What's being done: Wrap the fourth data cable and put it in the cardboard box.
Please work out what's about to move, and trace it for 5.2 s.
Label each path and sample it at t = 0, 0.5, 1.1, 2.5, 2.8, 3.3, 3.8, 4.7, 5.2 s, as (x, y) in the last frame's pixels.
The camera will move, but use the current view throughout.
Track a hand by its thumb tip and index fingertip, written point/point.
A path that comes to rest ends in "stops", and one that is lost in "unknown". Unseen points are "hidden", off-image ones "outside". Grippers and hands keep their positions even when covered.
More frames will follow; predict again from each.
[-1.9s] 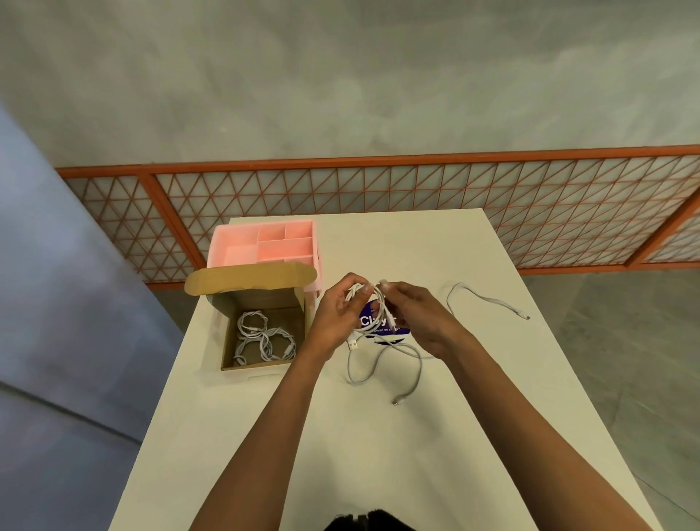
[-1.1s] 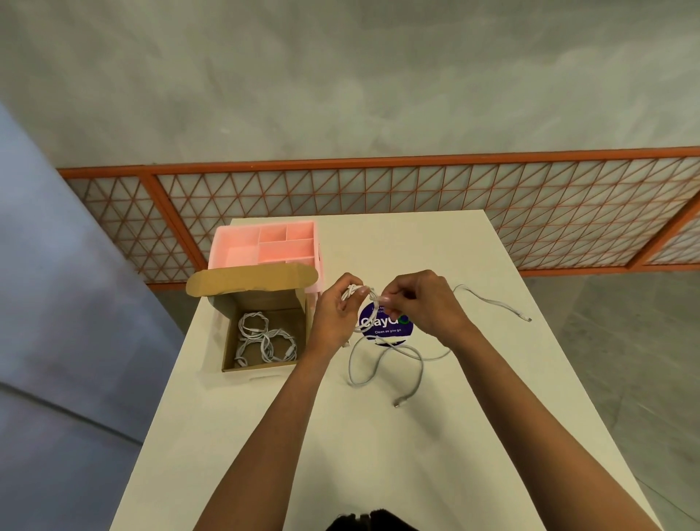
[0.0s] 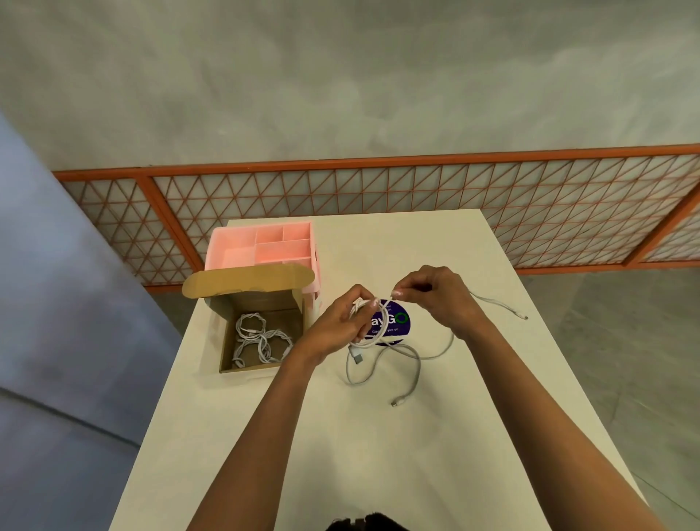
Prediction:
white data cable: (371, 323) (369, 316) (363, 310) (347, 305) (354, 305) (351, 299) (353, 300) (365, 302) (365, 304)
left hand: (380, 302)/(379, 309) (382, 293)/(381, 299) (372, 288)/(367, 292) (352, 282)/(345, 287) (362, 282)/(350, 287) (362, 275)/(350, 279) (356, 277)/(346, 281) (364, 292)/(359, 311) (361, 287)/(369, 300)
right hand: (393, 292)/(393, 291) (395, 290)/(394, 292) (376, 297)/(369, 299) (378, 308)/(377, 300) (384, 309)/(380, 306) (367, 313)/(366, 310) (388, 296)/(380, 290) (371, 307)/(373, 310) (372, 309)/(376, 308)

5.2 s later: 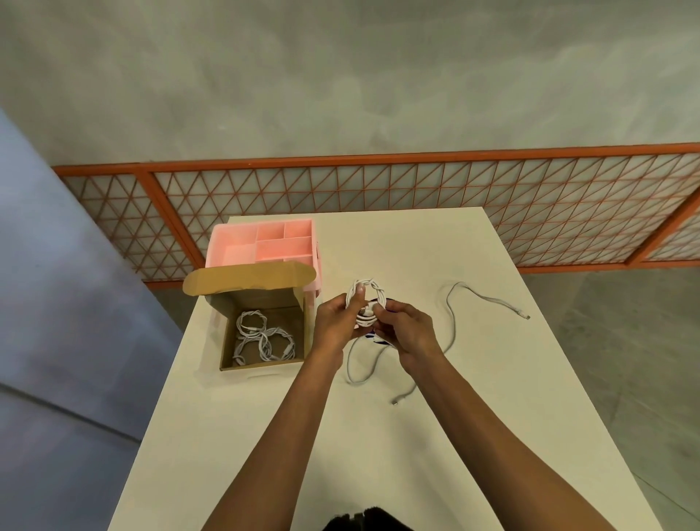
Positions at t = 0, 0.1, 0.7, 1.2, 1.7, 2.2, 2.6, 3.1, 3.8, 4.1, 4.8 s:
white data cable: (366, 303) (367, 304) (360, 299) (363, 304) (359, 307) (361, 311) (363, 319) (368, 318) (355, 331) (348, 333) (269, 326)
left hand: (362, 286)/(370, 299) (361, 289)/(370, 300) (358, 289)/(364, 299) (366, 300)/(369, 306) (369, 299)/(367, 306) (368, 304)/(369, 312) (368, 316)/(371, 312) (374, 319)/(372, 310) (358, 312)/(363, 319) (348, 316)/(357, 321) (260, 315)/(270, 313)
right hand: (373, 308)/(378, 307) (375, 309)/(375, 306) (373, 303)/(368, 304) (387, 309)/(380, 305) (374, 317)/(384, 307) (371, 325)/(382, 315) (371, 334)/(378, 320) (377, 338)/(382, 321) (376, 333)/(373, 331) (365, 334)/(361, 336) (291, 330)/(287, 330)

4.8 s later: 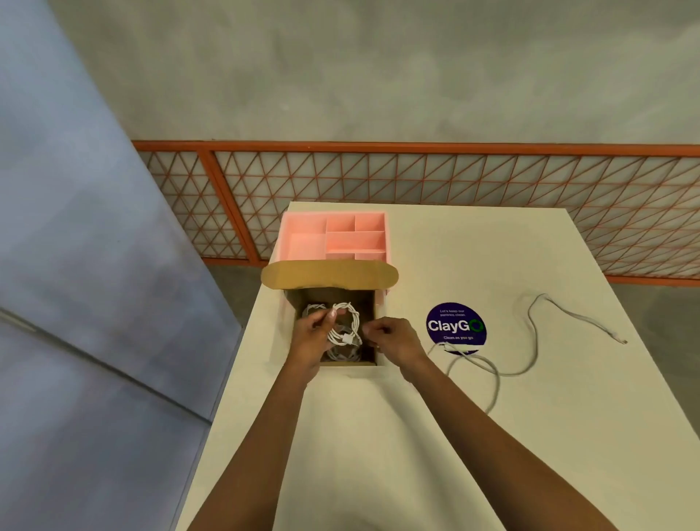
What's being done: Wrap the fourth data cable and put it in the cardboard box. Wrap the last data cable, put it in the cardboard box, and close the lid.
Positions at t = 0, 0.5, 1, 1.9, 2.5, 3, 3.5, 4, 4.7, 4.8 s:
white data cable: (342, 324) (337, 310) (339, 312) (348, 319) stops
light gray data cable: (499, 373) (499, 373) (499, 373) (458, 359) (495, 369) (487, 353) (490, 353) (491, 344) (486, 386) (494, 382)
left hand: (334, 313)/(344, 311) (330, 306)/(330, 307) (329, 313)/(331, 311) (394, 326)/(396, 326) (443, 348)/(442, 355) (456, 316)/(455, 325) (454, 280)/(465, 304) (472, 266)/(486, 293) (424, 254)/(438, 238) (420, 254)/(429, 244)
right hand: (366, 331)/(362, 331) (348, 320)/(353, 316) (354, 322)/(351, 311) (446, 336)/(434, 334) (500, 392)/(501, 387) (501, 328)/(491, 313) (520, 323)/(504, 315) (504, 269)/(492, 284) (469, 336)/(468, 348) (470, 332)/(466, 343)

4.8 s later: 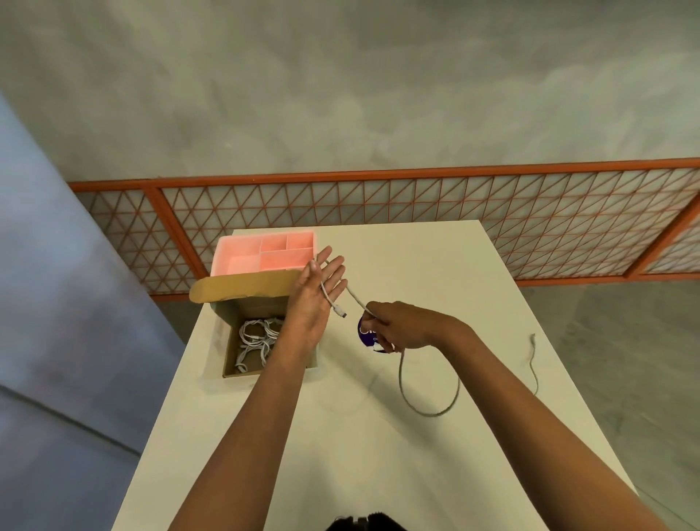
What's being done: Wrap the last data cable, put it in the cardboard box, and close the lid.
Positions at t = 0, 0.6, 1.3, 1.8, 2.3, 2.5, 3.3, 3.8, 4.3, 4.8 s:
light gray data cable: (401, 367) (417, 283) (394, 289) (383, 254) (362, 316) (373, 293) (385, 306) (383, 305) (358, 270) (353, 301)
left hand: (321, 259)/(334, 250) (365, 275)/(392, 273) (369, 280)/(369, 301) (346, 252)/(378, 240) (352, 265)/(359, 254) (371, 285)/(383, 279) (362, 277)/(362, 295) (364, 274)/(364, 291) (332, 245)/(363, 233) (363, 267)/(365, 253)
right hand: (369, 321)/(367, 331) (372, 269)/(381, 270) (377, 255)/(387, 267) (396, 263)/(387, 280) (366, 310)/(377, 336) (375, 270)/(382, 287) (376, 286)/(382, 304) (381, 280)/(380, 293) (384, 301)/(386, 313) (364, 323)/(374, 346)

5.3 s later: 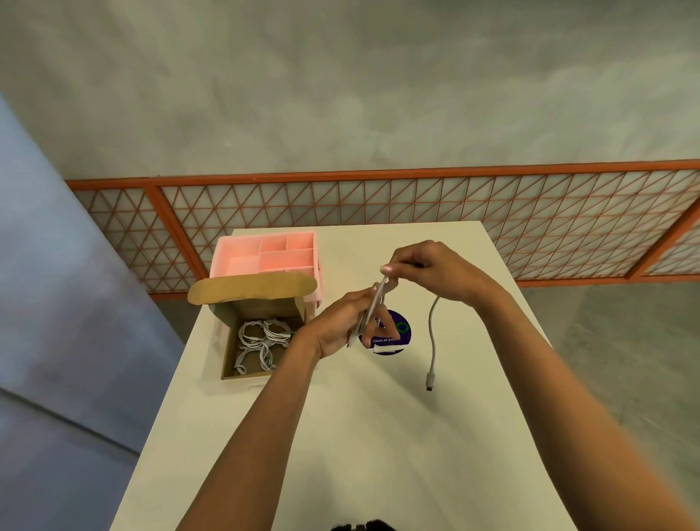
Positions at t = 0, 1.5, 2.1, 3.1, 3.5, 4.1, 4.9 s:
left hand: (382, 289)/(401, 287) (356, 274)/(357, 291) (355, 276)/(356, 299) (345, 268)/(339, 292) (363, 275)/(348, 300) (357, 271)/(344, 296) (352, 278)/(340, 302)
right hand: (382, 266)/(387, 283) (377, 279)/(373, 286) (385, 278)/(381, 286) (414, 294)/(402, 306) (423, 244)/(408, 254) (375, 301)/(374, 299) (372, 318)/(387, 306)

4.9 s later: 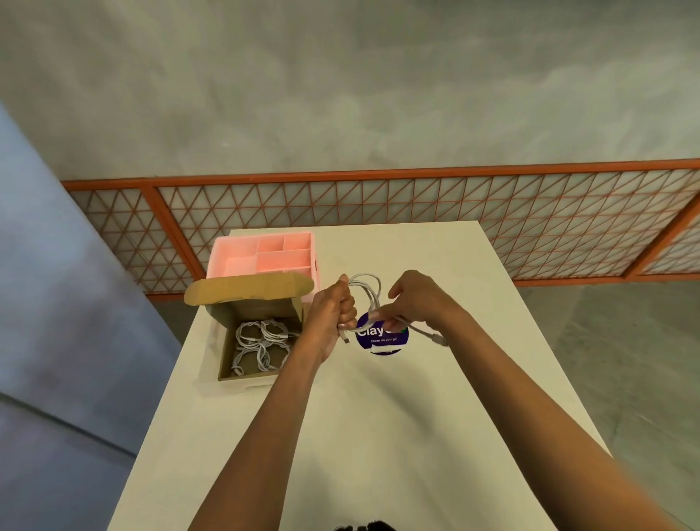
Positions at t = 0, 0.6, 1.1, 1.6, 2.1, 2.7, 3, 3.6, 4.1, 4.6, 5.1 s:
left hand: (348, 278)/(336, 302) (351, 289)/(343, 308) (352, 283)/(342, 305) (349, 278)/(349, 301) (348, 286)/(349, 313) (360, 285)/(354, 313) (374, 292)/(371, 290) (351, 281)/(350, 277) (367, 289)/(368, 286) (362, 286)/(361, 286) (356, 283)/(353, 285)
right hand: (369, 318)/(383, 306) (373, 265)/(365, 275) (390, 269)/(384, 284) (367, 293)/(380, 292) (362, 290)/(364, 289) (380, 284)/(381, 296) (381, 281)/(380, 294) (404, 298)/(391, 296) (398, 281)/(392, 278) (370, 293)/(356, 300) (368, 323)/(371, 311)

